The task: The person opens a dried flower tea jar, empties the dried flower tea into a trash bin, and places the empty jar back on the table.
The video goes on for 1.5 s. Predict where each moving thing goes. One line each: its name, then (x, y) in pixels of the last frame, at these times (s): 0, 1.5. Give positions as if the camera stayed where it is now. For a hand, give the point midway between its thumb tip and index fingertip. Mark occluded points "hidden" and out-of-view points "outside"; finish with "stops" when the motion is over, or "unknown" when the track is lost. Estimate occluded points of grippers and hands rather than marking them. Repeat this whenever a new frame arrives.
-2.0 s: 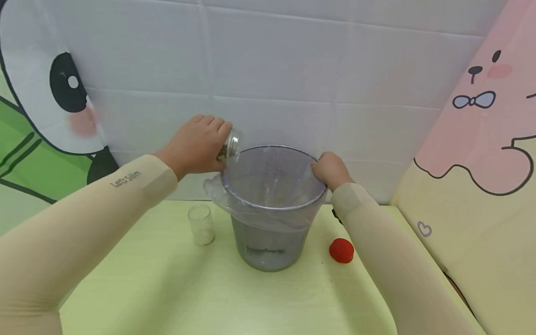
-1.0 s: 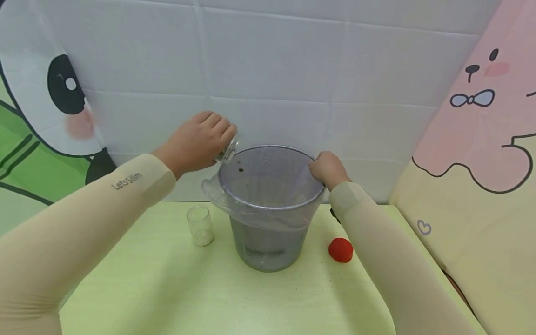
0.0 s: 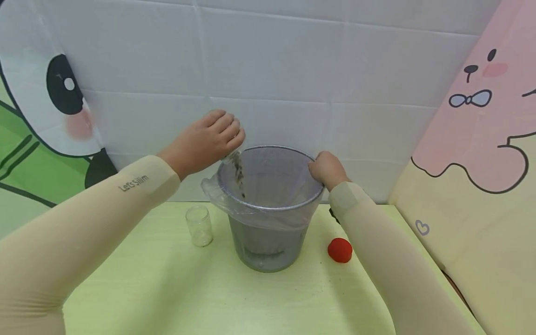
left hand: (224, 134) (239, 145)

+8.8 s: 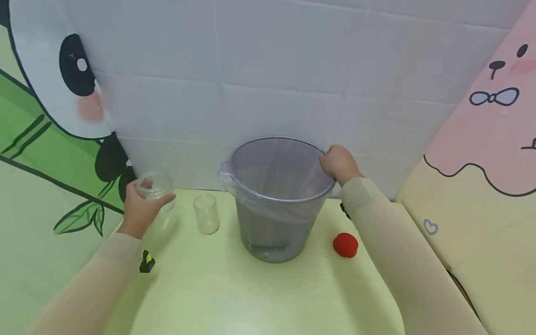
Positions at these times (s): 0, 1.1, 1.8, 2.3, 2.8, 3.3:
wide clear glass jar: (156, 191) (159, 205) (160, 211) stops
left hand: (151, 186) (155, 201) (155, 207) (154, 209) (152, 208) (146, 200)

